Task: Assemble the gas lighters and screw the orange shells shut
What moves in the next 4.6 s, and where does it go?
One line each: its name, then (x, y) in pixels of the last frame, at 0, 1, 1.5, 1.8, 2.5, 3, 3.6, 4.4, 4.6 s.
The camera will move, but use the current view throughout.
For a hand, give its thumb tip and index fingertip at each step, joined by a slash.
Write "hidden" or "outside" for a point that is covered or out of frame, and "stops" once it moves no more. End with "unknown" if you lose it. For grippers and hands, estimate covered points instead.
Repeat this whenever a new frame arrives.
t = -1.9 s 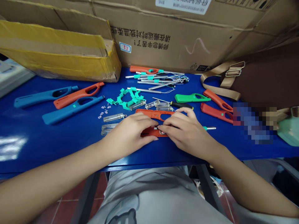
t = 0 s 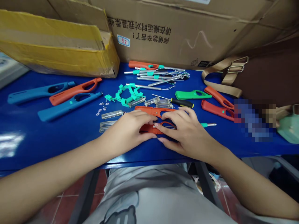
orange lighter shell half: (150, 129) (155, 126) (157, 126) (157, 126) (158, 128) stops
metal nozzle tube with wires: (202, 125) (194, 124) (189, 126) (180, 126) (171, 130) (168, 129) (191, 121) (197, 124) (198, 124)
right hand: (162, 138)/(156, 128) (187, 127)/(185, 121) (187, 127)/(185, 127) (178, 129)/(173, 125) (172, 130)/(169, 132) (166, 129)/(167, 132) (163, 132)/(159, 135) (167, 133)/(162, 133) (170, 132)/(162, 134)

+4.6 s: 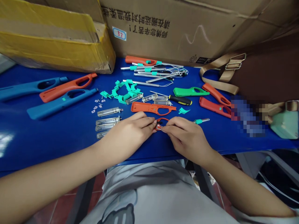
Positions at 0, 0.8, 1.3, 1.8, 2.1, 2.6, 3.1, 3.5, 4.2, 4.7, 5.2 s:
metal nozzle tube with wires: (196, 121) (179, 127) (180, 126) (178, 126) (176, 127) (170, 128) (171, 129) (175, 129) (179, 127) (180, 127) (173, 129)
left hand: (153, 132)/(156, 126) (155, 133)/(161, 129) (155, 132)/(161, 130) (156, 132)/(160, 130) (156, 132)/(160, 130) (157, 131)/(160, 131) (155, 129)/(160, 125) (155, 129)/(159, 125) (156, 132)/(162, 131) stops
right hand: (169, 130)/(160, 132) (174, 130)/(172, 127) (184, 127)/(177, 126) (181, 127)/(178, 128) (177, 129)/(173, 129) (179, 130)/(172, 127) (179, 128)/(172, 129) (180, 130)/(174, 131) (185, 127)/(179, 128) (186, 126)/(178, 129) (176, 129)/(170, 128)

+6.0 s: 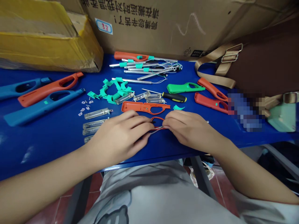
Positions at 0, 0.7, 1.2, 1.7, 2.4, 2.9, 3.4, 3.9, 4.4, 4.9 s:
orange lighter shell half: (153, 123) (151, 120) (150, 119) (150, 119) (148, 117) (147, 118) (152, 119) stops
metal nozzle tube with wires: (162, 128) (164, 127) (166, 126) (205, 120) (157, 124) (157, 126) (200, 114) (201, 114) (176, 124) (175, 124)
left hand: (150, 135)/(155, 128) (157, 142)/(157, 140) (154, 141)/(156, 139) (153, 140)/(157, 138) (149, 139)/(154, 135) (151, 140)/(154, 137) (149, 134)/(155, 128) (146, 131)/(153, 127) stops
right hand: (169, 126)/(164, 128) (171, 123)/(164, 129) (170, 131)/(161, 128) (166, 129)/(160, 129) (164, 121)/(157, 127) (163, 123)/(158, 128) (165, 126)/(161, 127) (167, 126)/(164, 129) stops

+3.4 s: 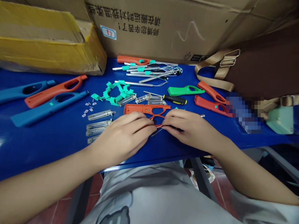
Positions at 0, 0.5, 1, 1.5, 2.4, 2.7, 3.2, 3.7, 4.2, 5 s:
metal nozzle tube with wires: (200, 116) (201, 116) (177, 125) (175, 126) (174, 126) (173, 126) (170, 126) (163, 128) (174, 123) (173, 123)

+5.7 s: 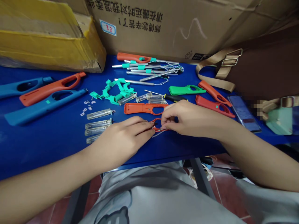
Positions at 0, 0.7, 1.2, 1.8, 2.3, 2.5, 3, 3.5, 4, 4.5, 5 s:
orange lighter shell half: (155, 124) (155, 125) (155, 125) (155, 126) (155, 126) (155, 126) (156, 127) (153, 124) (148, 126) (144, 126) (143, 126)
metal nozzle tube with wires: (164, 129) (166, 130) (164, 131) (167, 130) (167, 130) (167, 131) (169, 132) (182, 123) (185, 124) (199, 123) (201, 123)
left hand: (147, 137)/(154, 131) (147, 137)/(153, 133) (147, 137)/(153, 133) (147, 137)/(154, 133) (148, 138)/(155, 132) (148, 137)/(155, 131) (150, 137)/(155, 133) (150, 132)/(156, 129) (148, 131)/(153, 127) (141, 105)/(143, 104) (143, 98)/(147, 93)
right hand: (170, 124)/(166, 130) (164, 126)/(166, 130) (168, 125)/(168, 133) (170, 124)/(170, 133) (169, 127)/(169, 134) (169, 127)/(168, 135) (168, 127)/(170, 135) (171, 129)/(168, 126) (169, 124)/(168, 126) (163, 122)/(164, 124) (164, 121)/(166, 126)

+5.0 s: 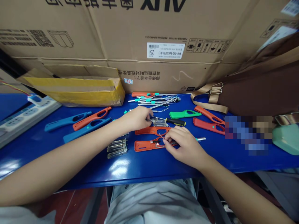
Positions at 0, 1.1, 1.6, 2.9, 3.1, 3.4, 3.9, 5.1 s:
metal nozzle tube with wires: (195, 140) (190, 141) hidden (179, 142) stops
clear gas tank: (150, 119) (124, 109) (110, 92) (141, 121) (150, 125) (153, 127) (153, 130) (155, 131)
left hand: (150, 122)/(153, 118) (132, 107)/(134, 97) (117, 90)/(113, 91) (148, 121)/(143, 120) (157, 130)/(154, 127) (157, 126)/(155, 133) (155, 128)/(154, 137) (158, 129)/(156, 137)
right hand: (166, 140)/(168, 143) (161, 146)/(161, 145) (144, 133)/(143, 134) (148, 127)/(151, 127) (158, 115)/(159, 113) (159, 114)/(158, 114) (157, 127)/(160, 128) (155, 131)/(160, 129)

